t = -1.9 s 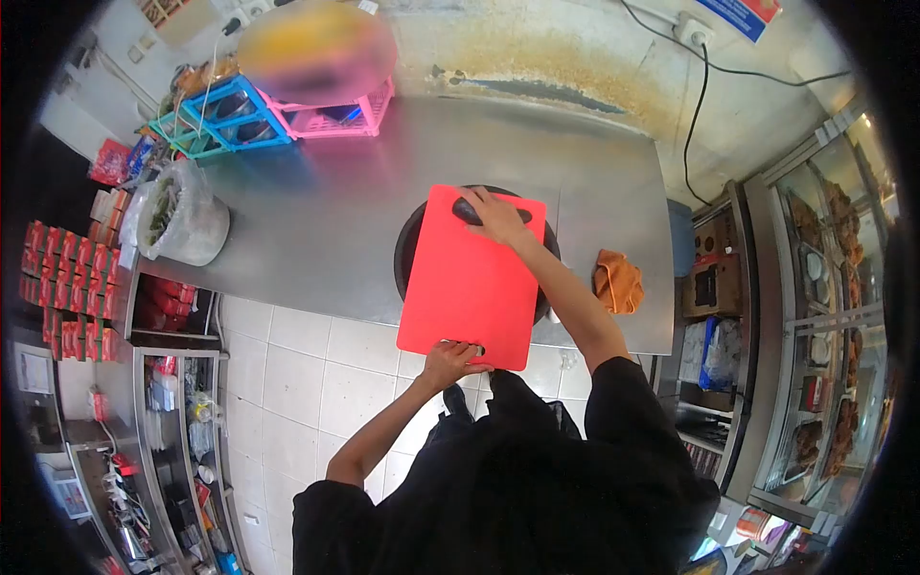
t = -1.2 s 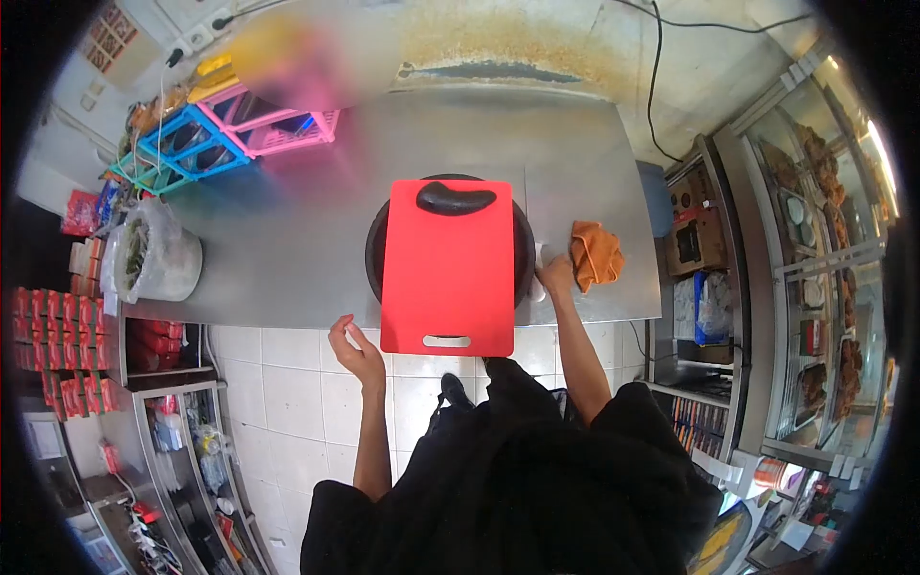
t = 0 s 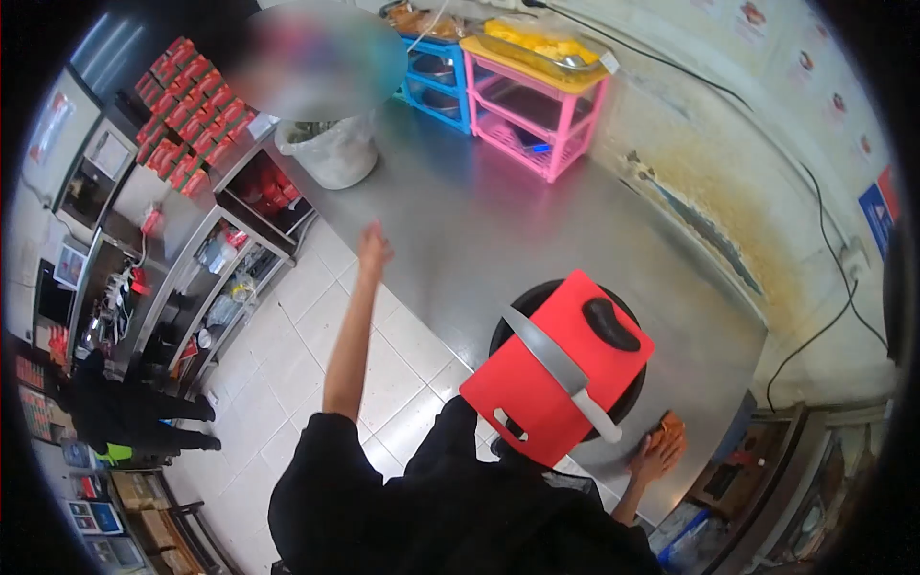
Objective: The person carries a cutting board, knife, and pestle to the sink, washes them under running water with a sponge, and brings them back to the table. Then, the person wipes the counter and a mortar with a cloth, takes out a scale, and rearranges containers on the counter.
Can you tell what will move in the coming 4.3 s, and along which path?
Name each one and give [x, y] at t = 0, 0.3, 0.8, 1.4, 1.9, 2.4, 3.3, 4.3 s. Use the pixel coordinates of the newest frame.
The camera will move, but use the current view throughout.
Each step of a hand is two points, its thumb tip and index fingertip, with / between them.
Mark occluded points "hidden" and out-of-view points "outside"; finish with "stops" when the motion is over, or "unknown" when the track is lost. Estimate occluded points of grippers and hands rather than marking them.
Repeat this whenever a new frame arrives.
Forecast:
red cutting board: [558, 368] [558, 368] [558, 368] [558, 368] [558, 368] [563, 374] [667, 322] [677, 283]
black stone pestle: [608, 326] [608, 326] [608, 326] [608, 326] [608, 326] [608, 330] [696, 271] [706, 232]
white-handled knife: [561, 371] [561, 371] [561, 371] [561, 371] [561, 371] [562, 374] [669, 313] [682, 263]
black stone mortar: [568, 356] [568, 356] [568, 356] [568, 356] [568, 356] [569, 358] [660, 308] [655, 286]
orange cloth: [666, 434] [667, 434] [669, 434] [669, 438] [670, 441] [589, 469] [681, 392] [636, 341]
plastic-lined white bucket of leaves: [331, 144] [330, 129] [377, 129] [587, 197] [625, 170] [618, 177] stops
left hand: [375, 223]/[375, 225] [311, 125]/[314, 158] [345, 175]/[348, 171] [531, 193]/[532, 191] [596, 165]/[595, 158] [487, 297]/[510, 308] [594, 260]/[625, 270] [393, 307]/[415, 307]

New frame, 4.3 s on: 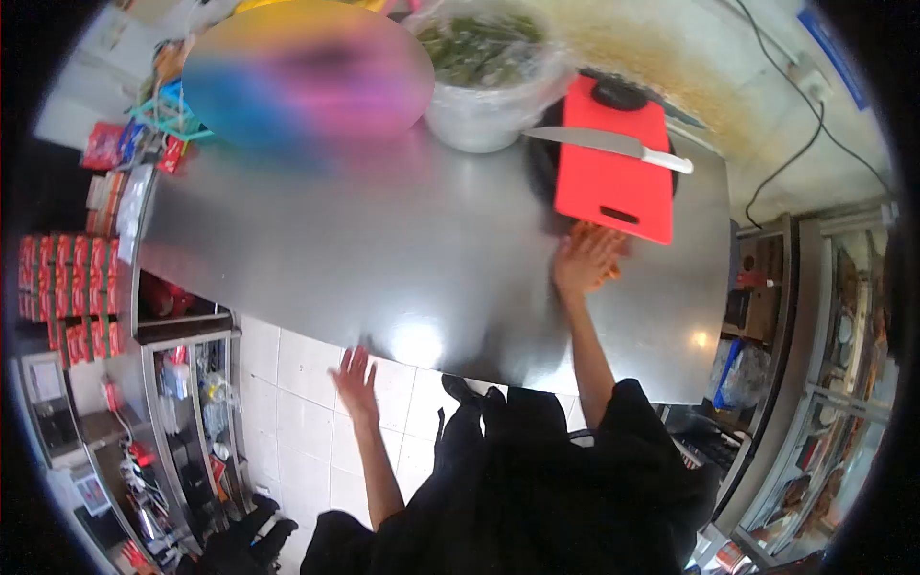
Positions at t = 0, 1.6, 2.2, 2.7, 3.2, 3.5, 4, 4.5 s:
orange cloth: [595, 253] [265, 371] [288, 167] [184, 263] [428, 300] [469, 288] stops
small blue digital scale: [364, 93] [364, 93] [364, 93] [364, 93] [364, 93] [362, 105] [344, 103] [324, 101]
left hand: [329, 369]/[350, 348] [250, 457]/[268, 450] [250, 434]/[268, 429] [148, 331]/[160, 326] [314, 116]/[319, 116] [347, 98]/[351, 96] [356, 85]/[364, 89] [317, 99]/[317, 104]
right hand: [570, 241]/[599, 227] [270, 370]/[257, 358] [284, 154]/[297, 137] [191, 272]/[185, 267] [417, 281]/[427, 272] [365, 109]/[371, 97] [383, 79]/[390, 77] [386, 79]/[394, 79]

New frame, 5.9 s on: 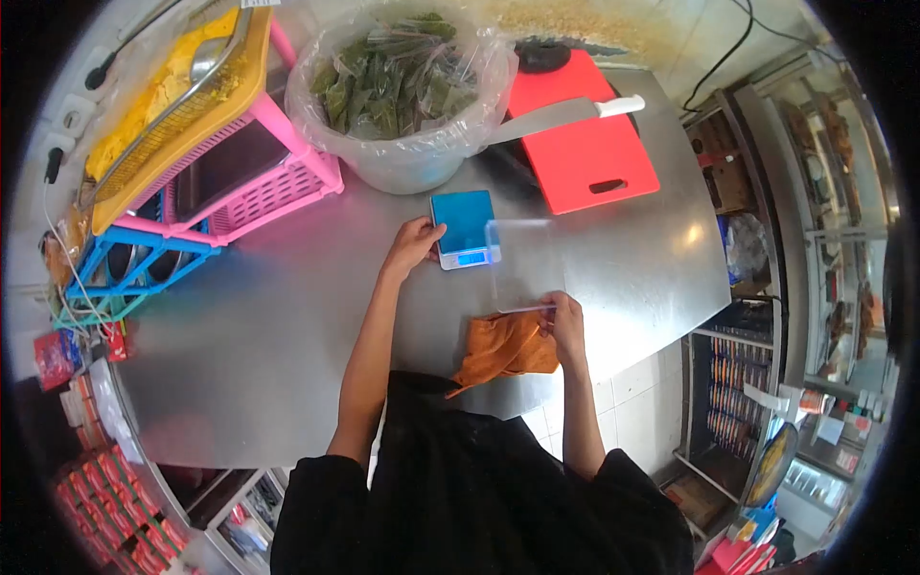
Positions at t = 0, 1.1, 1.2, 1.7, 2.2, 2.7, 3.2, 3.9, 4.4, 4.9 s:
orange cloth: [507, 346] [507, 346] [507, 346] [507, 346] [507, 346] [507, 346] [470, 331] [705, 310] [606, 351] [737, 298]
small blue digital scale: [464, 229] [486, 229] [485, 229] [488, 218] stops
clear plastic tray: [523, 264] [486, 220] [485, 214] stops
left hand: [444, 225]/[444, 229] [460, 223]/[453, 215] [459, 218]/[453, 205] [461, 262]/[450, 258] [463, 262]/[454, 258] [471, 254]/[459, 245] [356, 303]/[375, 318] [379, 387]/[383, 395] [460, 372]/[463, 387] [506, 313]/[506, 331]
right hand: [555, 295]/[546, 303] [524, 227]/[527, 237] [524, 217]/[527, 227] [536, 270]/[542, 272] [549, 280]/[551, 281] [527, 219]/[532, 215] [453, 353]/[432, 337] [703, 310]/[707, 310] [587, 338]/[595, 312] [734, 284]/[732, 289]

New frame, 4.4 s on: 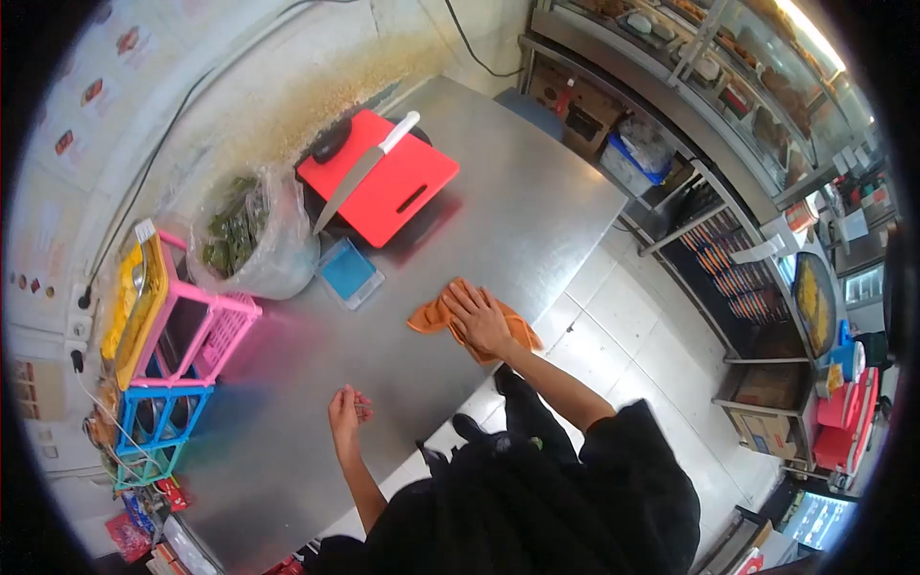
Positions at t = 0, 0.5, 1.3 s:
orange cloth: [471, 319] [621, 192] [304, 385]
left hand: [346, 387]/[358, 398] [365, 334]/[374, 346] [131, 347]/[137, 339]
right hand: [455, 319]/[446, 295] [611, 181]/[617, 186] [185, 256]/[195, 254]

